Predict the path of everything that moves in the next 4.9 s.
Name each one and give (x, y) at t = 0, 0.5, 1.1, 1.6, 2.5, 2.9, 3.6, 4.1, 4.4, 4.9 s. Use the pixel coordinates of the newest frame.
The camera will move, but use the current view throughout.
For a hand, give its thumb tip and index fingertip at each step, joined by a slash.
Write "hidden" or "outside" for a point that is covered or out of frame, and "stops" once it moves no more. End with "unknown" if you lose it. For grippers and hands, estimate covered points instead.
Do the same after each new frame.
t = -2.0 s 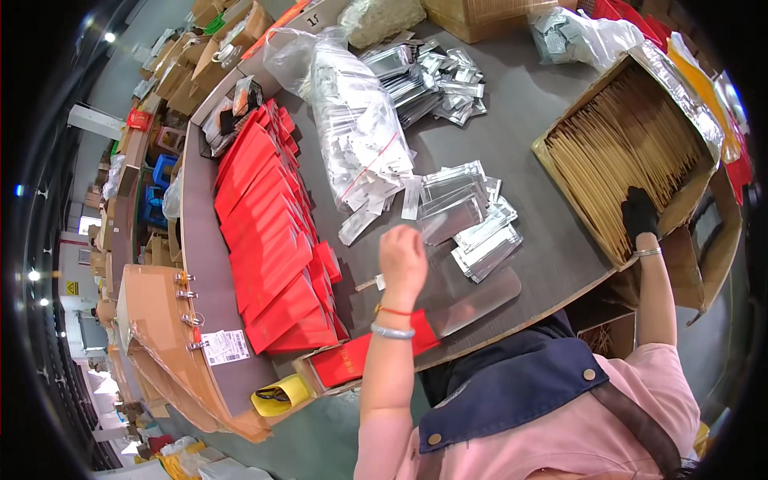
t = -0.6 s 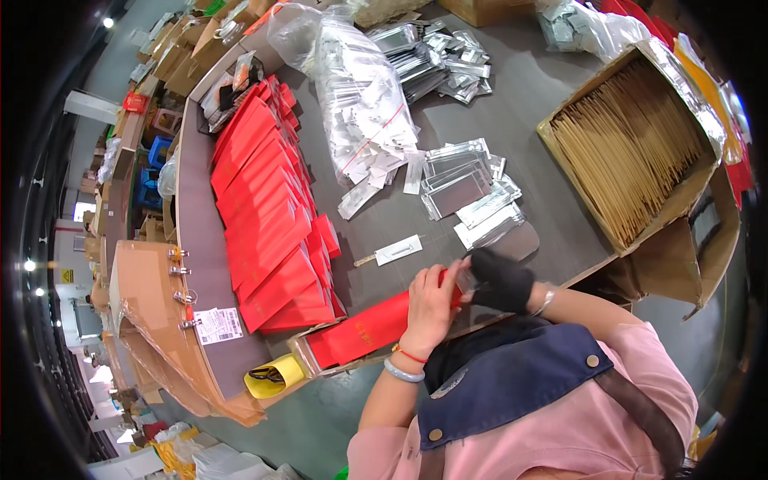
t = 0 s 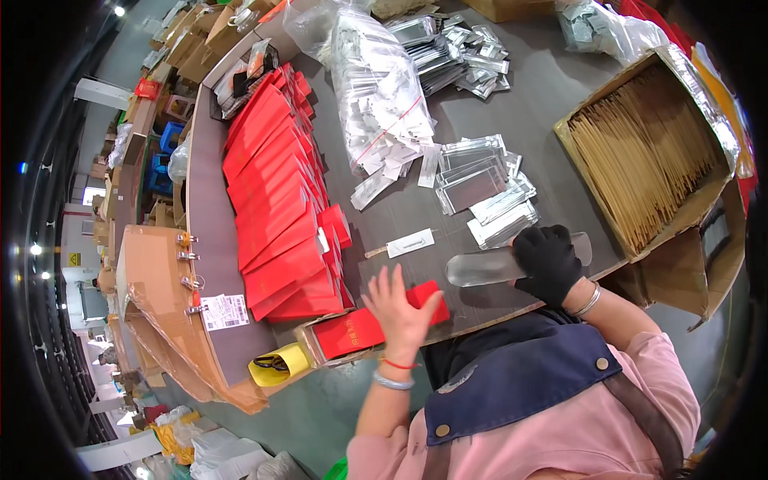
metal scoop-shaped guide: (516, 262) (476, 285) (493, 281) (493, 281) (493, 281) (498, 270) (494, 282) (470, 290) (481, 282) (490, 279)
red paper sleeve: (379, 322) (381, 319) (375, 325) (375, 325) (390, 320) (378, 309) (286, 285) stops
small white packet: (410, 242) (410, 242) (457, 199) (469, 199) (477, 285) hidden hidden hidden hidden hidden
silver foil packet: hidden hidden (473, 189) (469, 192) (496, 279) hidden hidden hidden hidden hidden
left hand: (435, 294)/(396, 268) (439, 295)/(402, 268) (453, 214)/(446, 199) (460, 213)/(454, 205) (464, 311)/(455, 274) (445, 300)/(453, 291) (441, 297)/(398, 271) (412, 199)/(395, 171) (436, 253)/(423, 223) (415, 232)/(405, 231)
right hand: (516, 283)/(516, 247) (465, 314)/(454, 280) (638, 196)/(642, 189) (638, 191)/(641, 181) (523, 260)/(523, 251) (501, 296)/(500, 262) (483, 308)/(477, 272) (492, 273)/(486, 243) (522, 261)/(521, 231) (577, 221)/(585, 195)

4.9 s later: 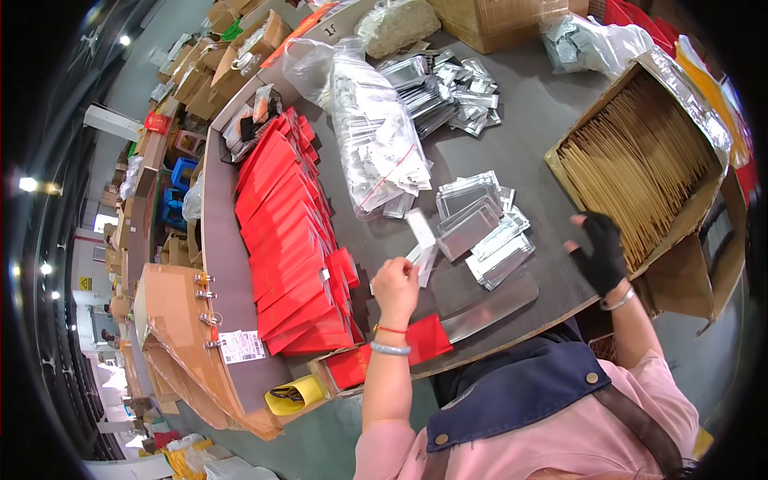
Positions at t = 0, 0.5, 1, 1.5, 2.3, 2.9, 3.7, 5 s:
metal scoop-shaped guide: (485, 312) (485, 312) (485, 312) (485, 312) (496, 299) (507, 302) (504, 307) (495, 307)
red paper sleeve: (389, 353) (389, 353) (389, 353) (389, 353) (381, 344) (301, 322) stops
pair of wooden chopsticks: hidden hidden (615, 155) (499, 310) hidden hidden hidden hidden
small white packet: (415, 258) (461, 233) (461, 230) (479, 311) hidden hidden hidden hidden
small white packet: hidden hidden hidden (425, 263) (425, 263) (425, 263) (425, 263) (469, 232)
silver foil packet: hidden (474, 220) (468, 223) (491, 310) hidden hidden hidden hidden
left hand: (418, 269)/(409, 268) (460, 254)/(449, 231) (456, 250)/(448, 232) (455, 345)/(440, 316) (441, 337)/(449, 321) (450, 327)/(405, 306) (450, 328)/(405, 305) (460, 246)/(452, 227)
right hand: (572, 247)/(578, 221) (635, 208)/(639, 200) (628, 206)/(625, 205) (545, 293)/(534, 284) (505, 327)/(495, 289) (515, 322)/(506, 287) (518, 325)/(509, 290) (638, 212)/(642, 201)

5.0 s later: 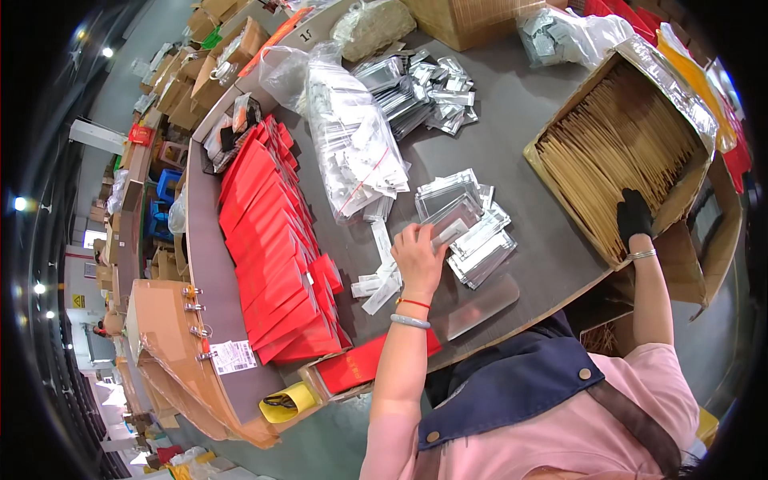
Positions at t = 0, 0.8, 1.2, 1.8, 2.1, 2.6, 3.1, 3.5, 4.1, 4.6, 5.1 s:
metal scoop-shaped guide: (473, 310) (473, 310) (473, 310) (488, 294) (483, 306) (471, 309) (471, 309) (471, 309) (471, 309) (487, 294) (497, 291)
red paper sleeve: (374, 359) (385, 356) (389, 351) (288, 330) (288, 330) (288, 330) (288, 330) (288, 330) (288, 330) (288, 330) hidden
red paper sleeve: hidden hidden hidden (376, 358) (375, 359) (375, 357) (375, 357) (375, 357) (384, 355) (390, 353) (286, 330)
small white packet: (449, 233) (465, 318) hidden hidden hidden hidden hidden hidden hidden hidden hidden
small white packet: hidden (381, 295) (381, 295) (381, 295) (381, 295) (399, 280) (451, 225) (441, 240) (466, 316) hidden hidden
silver foil packet: (454, 221) (476, 314) hidden hidden hidden hidden hidden hidden hidden hidden hidden
silver foil packet: hidden hidden hidden hidden hidden (449, 222) (454, 216) (450, 227) (475, 310) hidden hidden
left hand: (441, 247)/(431, 228) (458, 341)/(441, 309) (463, 327)/(455, 291) (412, 327)/(377, 305) (434, 330)/(386, 310) (395, 292)/(387, 288) (443, 241)/(434, 225) (438, 256)/(429, 254) (460, 336)/(440, 306) (450, 325)/(461, 309) (432, 330)/(388, 314)
right hand: (622, 202)/(625, 190) (507, 296)/(489, 290) (467, 332)/(459, 308) (499, 310)/(493, 274) (493, 325)/(482, 291) (528, 256)/(529, 226) (613, 204)/(616, 195) (632, 193)/(636, 182) (490, 296)/(485, 289) (482, 318)/(477, 287) (495, 311)/(489, 280)

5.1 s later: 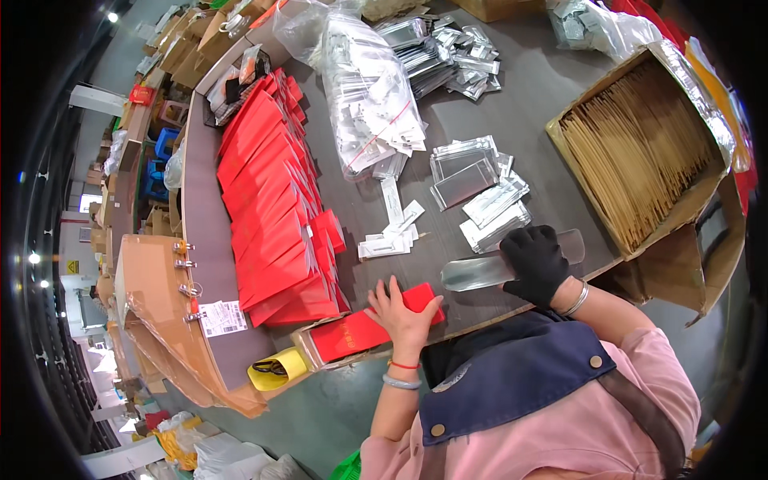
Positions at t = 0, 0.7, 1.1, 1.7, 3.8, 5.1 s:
metal scoop-shaped guide: (509, 264) (472, 284) (484, 277) (484, 277) (510, 270) (492, 279)
small white packet: (392, 202) (392, 202) (440, 189) (458, 186) hidden hidden
small white packet: hidden hidden hidden hidden (410, 224) (426, 209)
left hand: (438, 299)/(393, 277) (408, 218)/(385, 204) (430, 201)/(426, 197) (456, 196)/(449, 175) (444, 294)/(396, 272) (420, 216)/(418, 212)
right hand: (506, 285)/(504, 251) (482, 270)/(482, 233) (634, 193)/(642, 182) (642, 187)/(646, 183) (510, 291)/(503, 253) (632, 190)/(641, 182)

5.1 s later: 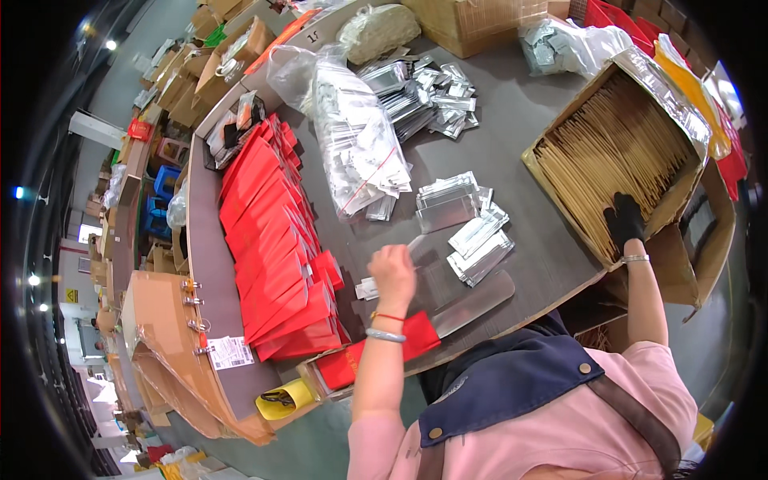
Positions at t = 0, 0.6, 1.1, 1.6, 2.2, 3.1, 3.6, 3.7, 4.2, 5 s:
metal scoop-shaped guide: (468, 307) (468, 307) (468, 307) (468, 307) (493, 277) (468, 307) stops
red paper sleeve: (376, 352) (376, 352) (377, 354) (386, 350) (296, 321) (289, 331) stops
pair of wooden chopsticks: hidden hidden (477, 282) (468, 300) hidden hidden hidden hidden hidden hidden
pair of wooden chopsticks: hidden hidden hidden hidden hidden hidden hidden hidden (584, 156) (463, 303)
small white packet: (410, 247) (437, 279) (465, 311) (465, 311) hidden hidden hidden hidden hidden hidden
small white packet: hidden hidden hidden hidden (374, 290) (380, 284) (411, 252) (417, 245) (448, 211) (457, 315)
silver foil packet: (478, 229) (479, 229) (476, 304) (476, 304) hidden hidden hidden hidden hidden hidden
silver foil packet: hidden hidden hidden hidden hidden (443, 212) (449, 206) (448, 207) (452, 203) (472, 308)
left hand: (406, 254)/(404, 250) (472, 246)/(455, 232) (454, 330)/(441, 306) (460, 332)/(448, 298) (342, 304)/(333, 288) (390, 291)/(376, 278) (442, 226)/(437, 216) (443, 227)/(435, 209) (443, 222)/(439, 210) (456, 335)/(439, 302)
right hand: (607, 203)/(616, 193) (605, 205)/(607, 202) (535, 274)/(523, 262) (498, 288)/(497, 281) (498, 297)/(500, 262) (499, 273)/(499, 241) (603, 202)/(608, 193) (603, 203)/(606, 195) (611, 195)/(616, 186) (498, 293)/(489, 288)

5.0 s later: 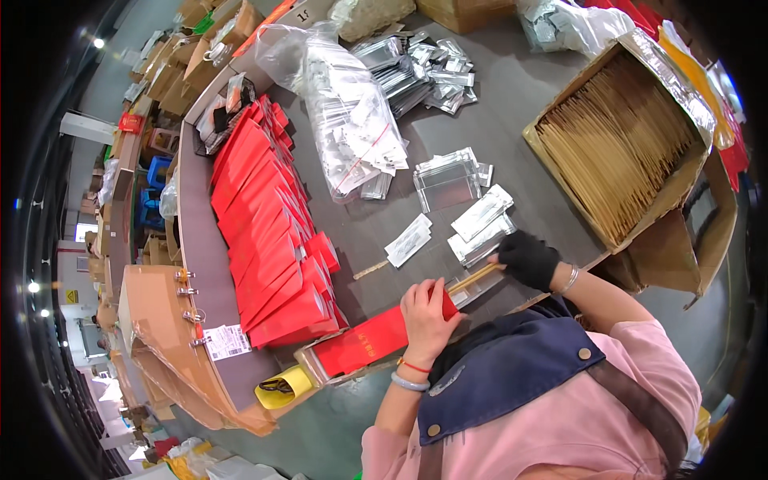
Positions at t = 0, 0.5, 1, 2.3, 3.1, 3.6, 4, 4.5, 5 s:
metal scoop-shaped guide: (478, 287) (490, 277) (506, 264) (497, 272) (483, 285) (483, 285) (483, 285) (483, 285) (489, 279)
red paper sleeve: (385, 332) (385, 332) (286, 304) (298, 308) stops
red paper sleeve: hidden hidden (381, 334) (375, 339) (375, 336) (375, 336) (375, 336) (387, 334) (366, 328)
pair of wooden chopsticks: hidden hidden hidden hidden hidden hidden (527, 202) (484, 278) hidden
small white packet: hidden hidden hidden (413, 247) (414, 239) (473, 212) (473, 286) (474, 296) hidden
silver foil packet: hidden hidden hidden (482, 209) (482, 209) (489, 207) (483, 280) (483, 289) hidden
left hand: (460, 315)/(443, 281) (453, 309)/(460, 295) (347, 319)/(287, 290) (437, 309)/(398, 293) (412, 254)/(404, 250) (477, 228)/(459, 213) (463, 299)/(457, 284) (459, 319)/(447, 286) (423, 311)/(431, 301)
right hand: (503, 273)/(494, 267) (484, 299)/(476, 270) (509, 283)/(508, 246) (500, 295)/(493, 259) (596, 186)/(603, 172) (616, 182)/(619, 173) (583, 218)/(576, 206) (521, 259)/(518, 253) (496, 298)/(494, 263)

